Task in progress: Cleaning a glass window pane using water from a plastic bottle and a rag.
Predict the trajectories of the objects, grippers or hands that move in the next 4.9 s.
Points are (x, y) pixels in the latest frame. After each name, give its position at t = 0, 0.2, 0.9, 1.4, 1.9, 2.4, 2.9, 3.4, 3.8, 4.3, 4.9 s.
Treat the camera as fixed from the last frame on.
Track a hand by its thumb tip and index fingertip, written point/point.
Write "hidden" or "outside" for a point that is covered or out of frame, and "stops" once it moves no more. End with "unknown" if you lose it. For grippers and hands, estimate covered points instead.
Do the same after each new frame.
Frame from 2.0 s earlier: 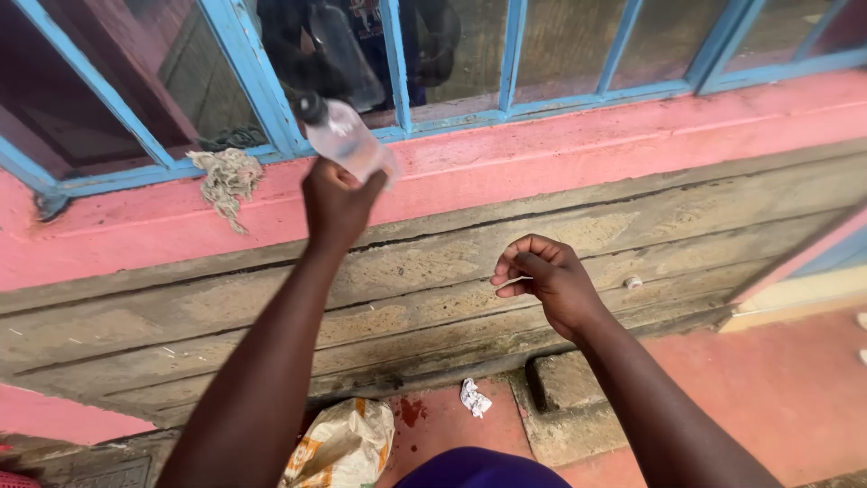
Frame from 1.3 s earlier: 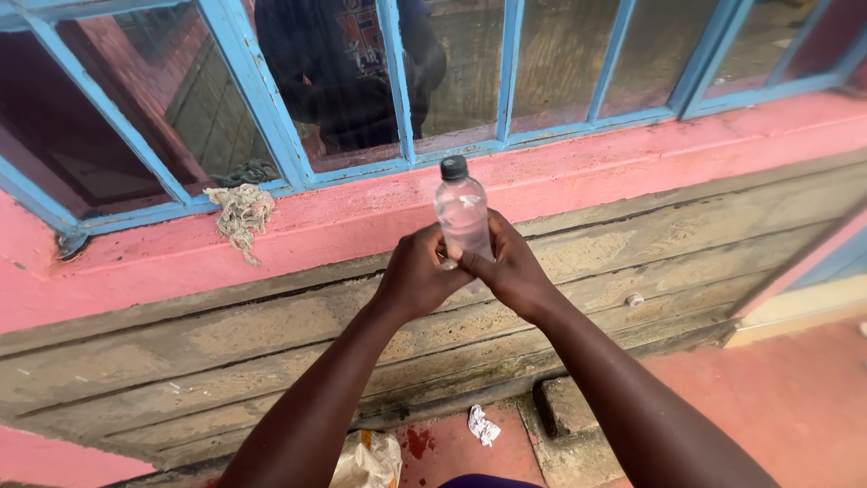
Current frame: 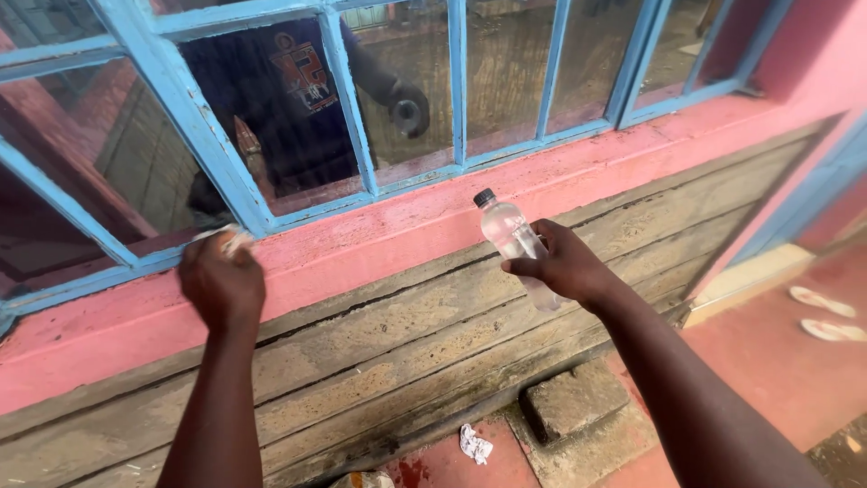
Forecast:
clear plastic bottle with black cap: (515, 247) (507, 246) (499, 196) (479, 182) (524, 156) (513, 204) (584, 149) (609, 186) (646, 150) (641, 152) (659, 163)
frayed off-white rag: (228, 241) (309, 202) (345, 212) stops
left hand: (245, 251)/(232, 236) (316, 220)/(310, 201) (354, 174)/(307, 110) (337, 186)/(297, 111) (338, 185)/(301, 111) (349, 181)/(301, 116) (411, 200)/(396, 178) (442, 203)/(423, 191) (438, 207)/(420, 225) (444, 189)/(431, 173) (435, 178)/(423, 166)
right hand: (504, 265)/(519, 246) (495, 266)/(512, 243) (492, 225)/(516, 187) (475, 209)/(494, 173) (514, 181)/(544, 154) (517, 231)/(533, 200) (576, 172)/(606, 155) (616, 211)/(627, 179) (640, 175)/(666, 161) (641, 180)/(664, 162) (660, 189)/(681, 170)

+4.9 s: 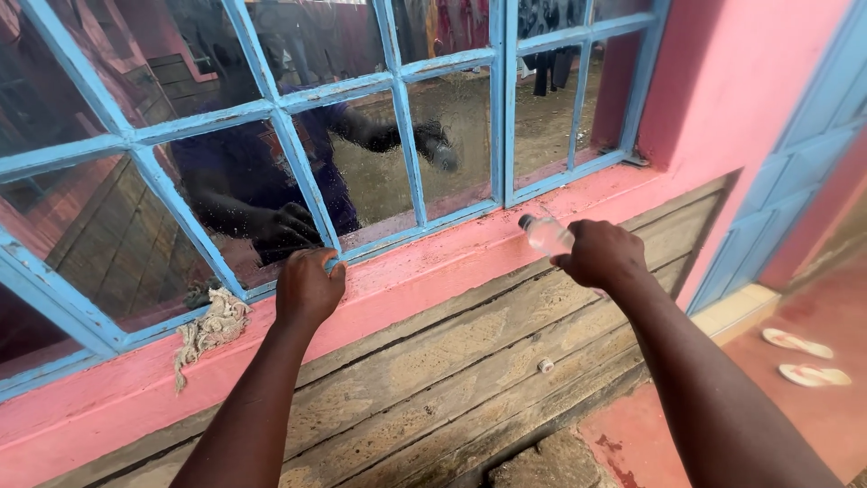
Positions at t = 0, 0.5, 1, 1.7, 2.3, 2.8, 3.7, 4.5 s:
clear plastic bottle with black cap: (551, 239) (525, 225) (439, 224) (312, 284) (289, 259) (308, 288) (181, 313) (107, 366)
left hand: (342, 265)/(332, 253) (342, 266)/(331, 251) (276, 283)/(262, 275) (164, 348)/(144, 328) (173, 356)/(151, 343) (174, 357)/(160, 357) (33, 393)/(11, 381) (2, 418)/outside
right hand: (553, 264)/(573, 244) (524, 249)/(545, 224) (443, 249)/(460, 228) (326, 311)/(335, 279) (291, 287)/(303, 244) (321, 311)/(332, 278) (192, 343)/(212, 306) (119, 395)/(138, 353)

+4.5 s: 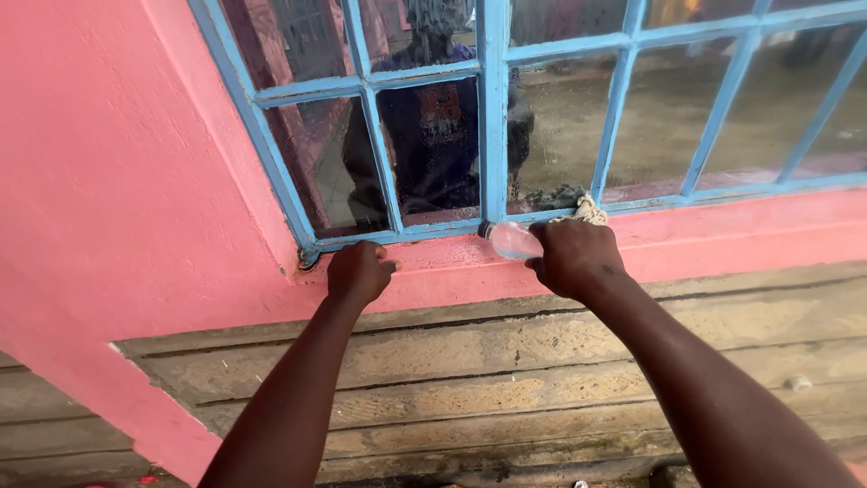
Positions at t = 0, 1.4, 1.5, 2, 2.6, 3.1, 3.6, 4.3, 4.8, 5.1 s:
clear plastic bottle with black cap: (518, 241) (474, 216) (484, 223) (634, 220) (807, 228) (775, 260) outside outside outside (773, 41)
left hand: (398, 265)/(380, 258) (400, 264)/(380, 259) (403, 264)/(382, 259) (434, 247)/(418, 256) (570, 218)/(558, 209) (629, 217)/(620, 202) (645, 180)/(635, 164) (633, 88)/(634, 43) (583, 80)/(583, 14) (549, 82)/(542, 15)
right hand: (530, 266)/(537, 238) (484, 241)/(502, 217) (496, 251)/(514, 225) (640, 246)/(660, 227) (807, 254)/(832, 241) (788, 284)/(805, 274) outside outside outside (803, 76)/(823, 48)

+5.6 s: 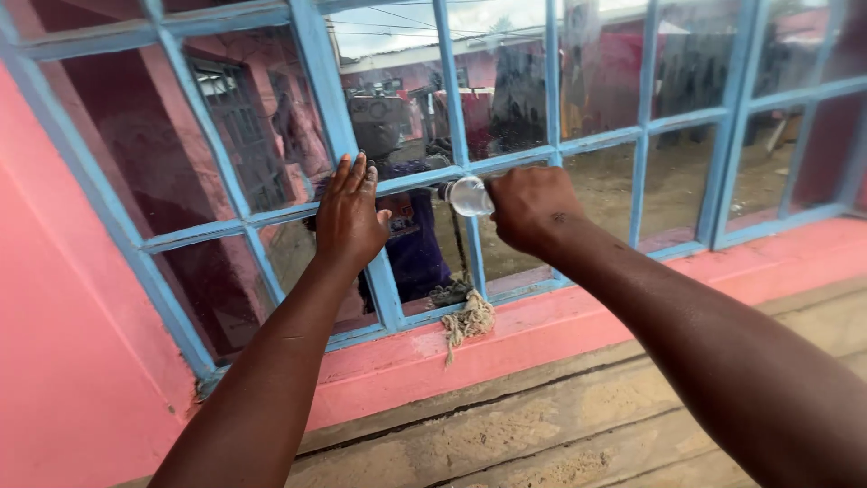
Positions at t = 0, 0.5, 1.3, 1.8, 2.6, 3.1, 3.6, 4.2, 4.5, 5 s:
clear plastic bottle with black cap: (471, 197) (626, 170) (838, 166) (770, 167) (547, 183) (423, 206) (352, 228) (540, 229) (680, 243) (784, 263)
left hand: (386, 213)/(369, 166) (492, 196)/(483, 153) (592, 192)/(582, 151) (567, 199)/(554, 160) (397, 228)/(375, 183) (280, 266)/(247, 219) (258, 290)/(217, 244) (437, 260)/(414, 222) (536, 267)/(515, 228) (577, 283)/(566, 238)
right hand: (501, 214)/(496, 192) (654, 194)/(666, 180) outside (823, 189)/(816, 177) (577, 207)/(583, 191) (457, 218)/(455, 210) (390, 244)/(388, 234) (539, 245)/(546, 239) (675, 255)/(682, 252) (762, 273)/(785, 257)

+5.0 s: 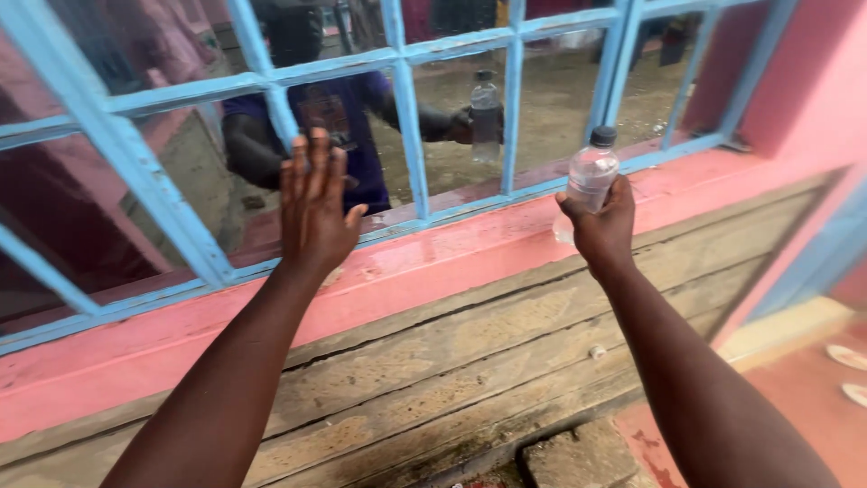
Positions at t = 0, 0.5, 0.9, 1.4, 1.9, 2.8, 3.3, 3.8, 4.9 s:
clear plastic bottle with black cap: (588, 183) (577, 171) (553, 170) stops
frayed off-white rag: (332, 275) (332, 275) (332, 275) (332, 275) (332, 275) (325, 257) (339, 244) (345, 225) (453, 260)
left hand: (364, 208)/(341, 152) (347, 207)/(299, 145) (339, 203)/(306, 144) (330, 199)/(309, 147) (327, 199)/(312, 147) (325, 271)/(298, 251) (321, 255)/(320, 237) (331, 224)/(325, 215) (458, 232)/(458, 232)
right hand: (559, 195)/(586, 178) (549, 184)/(576, 164) (531, 183)/(557, 161) (527, 184)/(555, 166) (541, 185)/(591, 168) (390, 236)/(404, 244) (394, 239)/(406, 244) (334, 253)/(341, 197) (537, 177)/(579, 154)

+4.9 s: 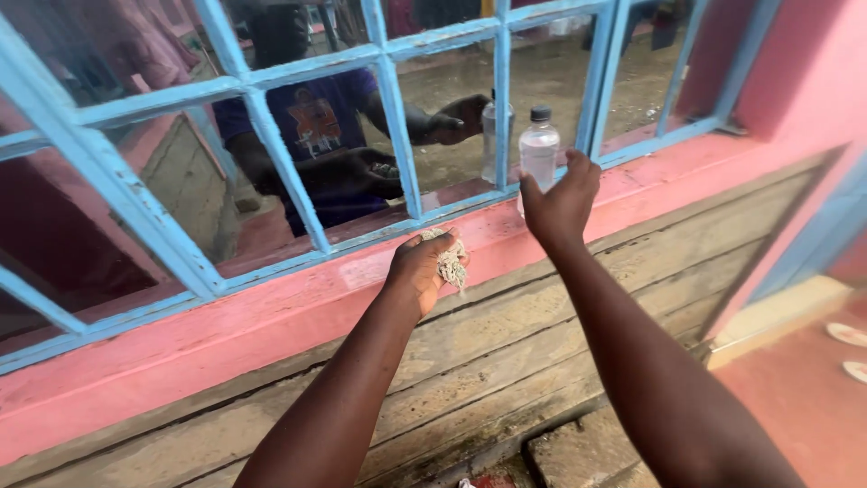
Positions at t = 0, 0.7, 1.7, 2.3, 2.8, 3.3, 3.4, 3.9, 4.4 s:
clear plastic bottle with black cap: (538, 160) (542, 190) outside outside outside outside outside outside outside
frayed off-white rag: (448, 259) (492, 271) (598, 415) (616, 436) (627, 419) (634, 405) (635, 406) (637, 406) (641, 415)
left hand: (451, 233)/(451, 232) (497, 260)/(496, 246) (622, 405)/(636, 415) (628, 408)/(639, 414) (631, 395)/(641, 406) (635, 400)/(643, 390) (637, 402)/(644, 395) (650, 384)/(637, 393) (661, 398)/(653, 401)
right hand: (529, 174)/(571, 150) (523, 202)/(548, 178) outside/(602, 455) outside outside outside outside outside outside

